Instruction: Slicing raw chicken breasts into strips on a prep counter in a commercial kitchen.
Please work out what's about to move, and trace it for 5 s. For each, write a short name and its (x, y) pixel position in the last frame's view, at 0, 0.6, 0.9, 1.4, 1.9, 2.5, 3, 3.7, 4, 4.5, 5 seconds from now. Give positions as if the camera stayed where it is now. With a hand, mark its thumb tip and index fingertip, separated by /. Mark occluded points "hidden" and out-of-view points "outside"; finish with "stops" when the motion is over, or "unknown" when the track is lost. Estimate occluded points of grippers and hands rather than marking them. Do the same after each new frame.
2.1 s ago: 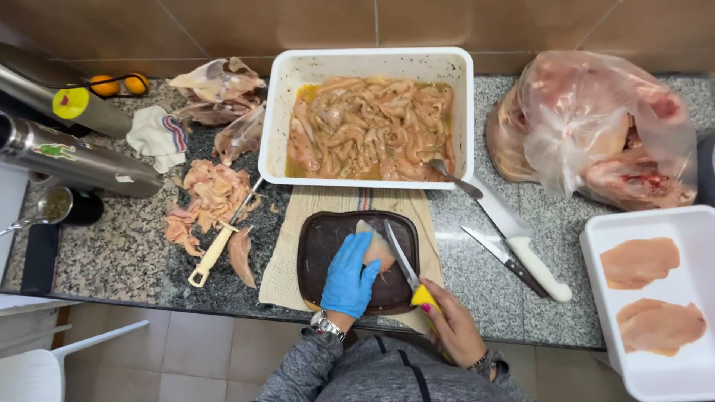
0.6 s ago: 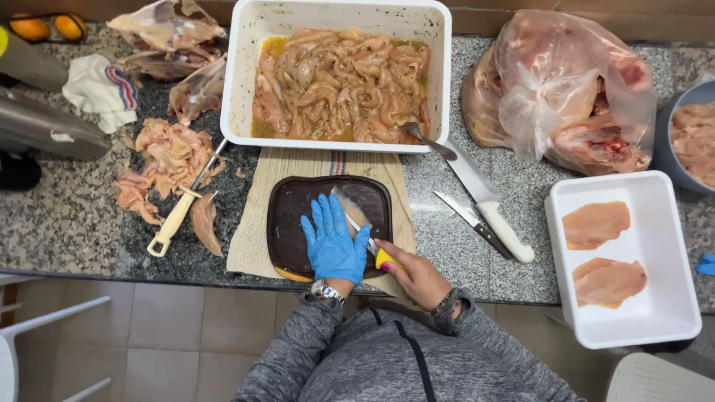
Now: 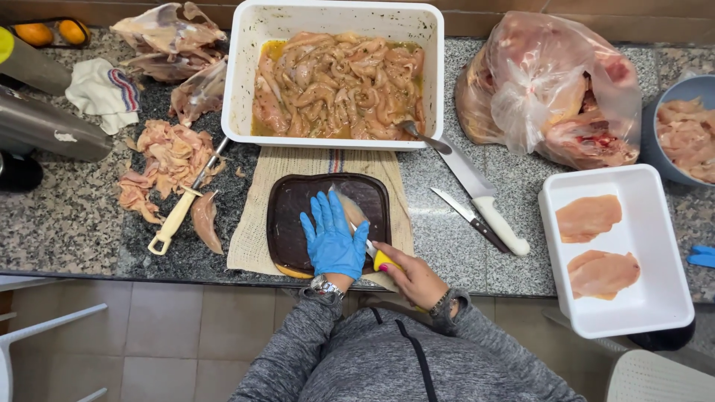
yellow-handled knife: (372, 250) (376, 268) (379, 274) (388, 289) (409, 290) (367, 259) (366, 259) (425, 270) (430, 267) (414, 237) (454, 264)
thin chicken fillet: (352, 212) (354, 224) (356, 224) (354, 238) (348, 220) (345, 220) (343, 219) (351, 220) (347, 222) (356, 217) (438, 247)
left hand: (367, 223)/(329, 192) (347, 205)/(340, 174) (353, 203)/(345, 172) (345, 236)/(364, 220) (323, 241)/(331, 237) (321, 241)/(331, 234) (319, 239)/(327, 235) (347, 230)/(347, 207) (358, 263)/(322, 192) (348, 213)/(337, 197) (431, 249)/(434, 239)
right hand: (383, 267)/(374, 242) (385, 277)/(375, 255) (390, 283)/(379, 259) (399, 290)/(388, 267) (417, 300)/(409, 273) (375, 271)/(371, 245) (377, 273)/(370, 248) (439, 290)/(428, 260) (438, 285)/(446, 266) (421, 257)/(437, 243) (462, 323)/(494, 315)

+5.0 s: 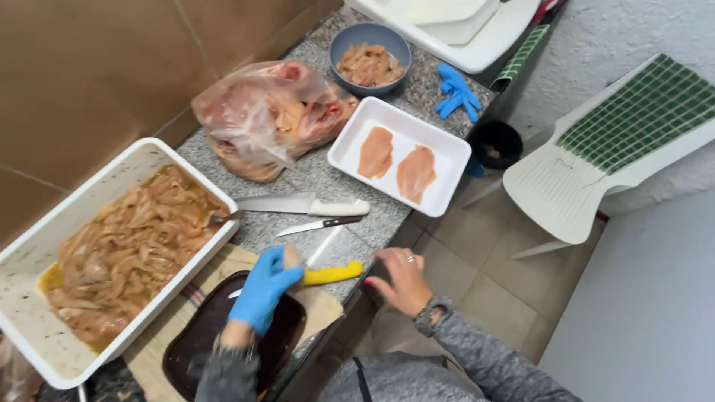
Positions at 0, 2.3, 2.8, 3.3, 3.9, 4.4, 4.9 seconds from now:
thin chicken fillet: (293, 262) (366, 154) stops
whole bone-in chicken breast: (322, 121) (344, 107) (345, 118) (329, 114) (273, 183) (199, 363) (222, 346)
white plastic tray with fillets: (399, 155) (399, 155) (399, 155) (438, 171) (385, 145) (383, 131) (383, 131)
left hand: (297, 268)/(295, 259) (321, 96)/(317, 99) (348, 112)/(341, 113) (321, 75)/(324, 85) (276, 144)/(263, 143) (234, 341)/(232, 340) (262, 360)/(196, 297)
right hand: (369, 280)/(375, 252) (404, 190)/(403, 181) (420, 195)/(416, 185) (455, 222)/(441, 188) (442, 165)/(429, 157) (347, 287)/(338, 264) (337, 265)/(334, 254)

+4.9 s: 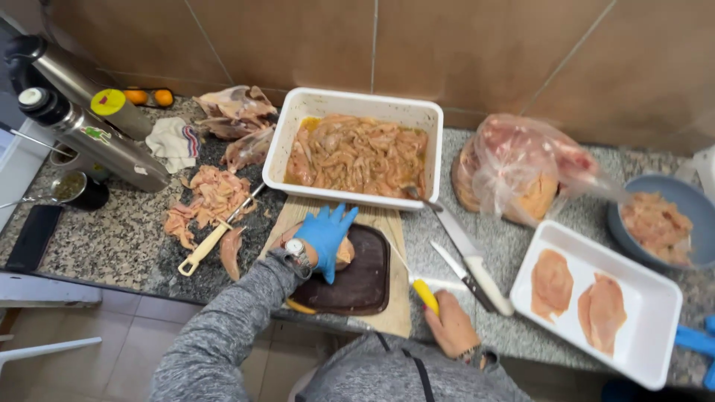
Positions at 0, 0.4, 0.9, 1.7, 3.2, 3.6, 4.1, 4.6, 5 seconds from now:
yellow-handled knife: (414, 280) (426, 267) (436, 272) (306, 268) (132, 204) (71, 219) (98, 207) (116, 195) (77, 184)
whole bone-in chicken breast: (324, 246) (309, 249) (308, 244) (296, 230) stops
cream-handled honing steel: (225, 224) (225, 224) (225, 224) (223, 218) (71, 234) (37, 237) (29, 238) (41, 251) (79, 250)
left hand: (327, 282)/(353, 207) (343, 266)/(347, 261) (328, 257)/(330, 232) (213, 224)/(205, 222) (53, 251)/(52, 250) (13, 246)/(13, 255) (16, 252)/(14, 249) (31, 263)/(37, 266) (65, 262)/(76, 265)
right hand: (427, 309)/(435, 301) (430, 295)/(433, 286) (429, 289)/(426, 287) (365, 278)/(368, 275) (238, 220)/(243, 211) (201, 229)/(214, 224) (213, 220)/(225, 215) (218, 210)/(234, 206) (202, 200)/(222, 199)

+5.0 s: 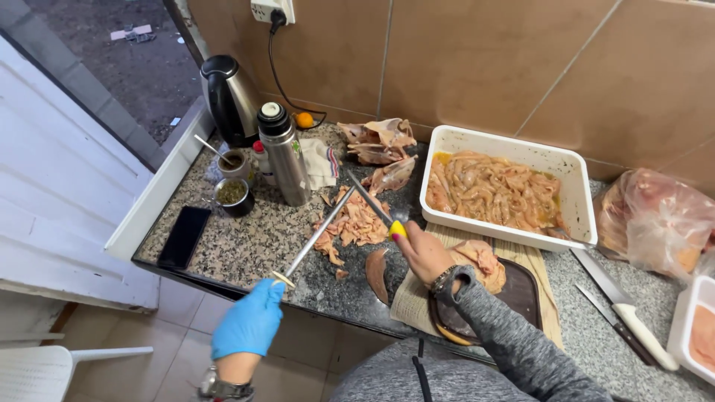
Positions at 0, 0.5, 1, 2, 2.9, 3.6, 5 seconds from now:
yellow-handled knife: (391, 223) (416, 220) (461, 181) (452, 267) (500, 140) (471, 202) (420, 265)
cream-handled honing steel: (284, 278) (342, 268) (374, 253) (375, 250) (393, 252) (391, 245) (369, 253)
left hand: (280, 290)/(276, 292) (330, 273)/(343, 284) (366, 260)/(361, 256) (370, 260)/(372, 256) (384, 262)/(387, 264) (385, 253)/(382, 248) (364, 263)/(363, 258)
right hand: (398, 235)/(408, 234) (409, 229)/(423, 227) (470, 186)/(455, 217) (456, 267)/(469, 252) (491, 161)/(509, 160) (485, 201)/(470, 225) (437, 262)/(430, 281)

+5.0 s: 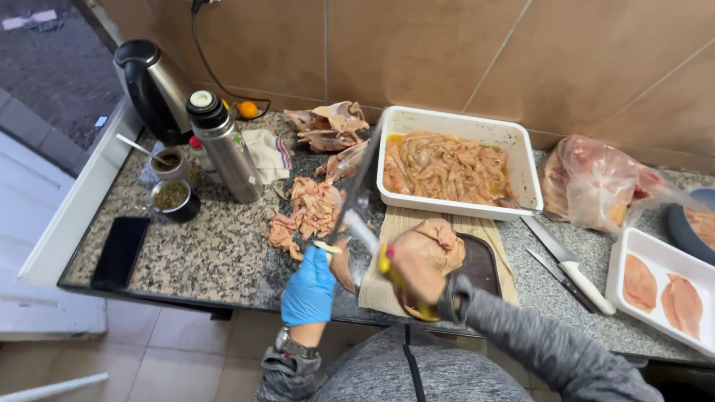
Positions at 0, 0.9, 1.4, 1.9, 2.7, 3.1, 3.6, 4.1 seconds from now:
yellow-handled knife: (380, 252) (507, 269) (541, 294) (524, 296) (486, 279) (505, 302) (531, 313) (570, 310)
whole bone-in chicken breast: (430, 248) (430, 248) (427, 258) (456, 278) (459, 283) (468, 282) (468, 278) (480, 279)
cream-handled honing steel: (328, 246) (309, 269) stops
left hand: (323, 256)/(322, 251) (382, 265)/(362, 242) (443, 271)/(436, 254) (471, 296)/(471, 273) (475, 272)/(466, 270) (485, 266)/(472, 263) (481, 245)/(469, 246) (474, 297)/(487, 255)
right hand: (396, 248)/(391, 268) (513, 287)/(504, 285) (550, 311)/(541, 312) (535, 311)/(532, 301) (494, 286)/(492, 290) (513, 300)/(511, 315) (542, 316)/(541, 332) (586, 319)/(581, 334)

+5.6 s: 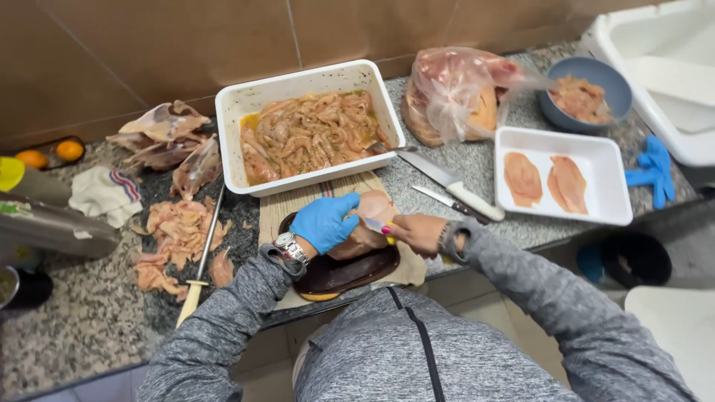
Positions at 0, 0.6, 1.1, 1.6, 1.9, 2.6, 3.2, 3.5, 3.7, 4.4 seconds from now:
yellow-handled knife: (383, 229) (426, 302) (424, 265) (447, 252) (417, 259) (348, 289) (350, 275) (350, 277) (370, 284) (356, 279)
whole bone-in chicken breast: (362, 226) (355, 223) (359, 219) (360, 217) (351, 221) (347, 227) (341, 224) (336, 230) (331, 234) (329, 232)
left hand: (355, 216)/(351, 207) (296, 233)/(285, 228) (349, 223)/(345, 229) (323, 236)/(325, 239) (333, 254)/(339, 246) (330, 265)/(334, 268) (323, 266)/(325, 269) (317, 275)/(319, 270) (305, 279)/(308, 275) (312, 322)/(312, 319)
right hand: (388, 229)/(401, 241) (428, 306)/(433, 322) (434, 275)/(437, 288) (457, 259)/(458, 269) (417, 281)/(425, 267) (349, 301)/(369, 298) (345, 285)/(364, 278) (350, 284)/(367, 278) (371, 290)/(392, 286) (360, 288)/(381, 280)

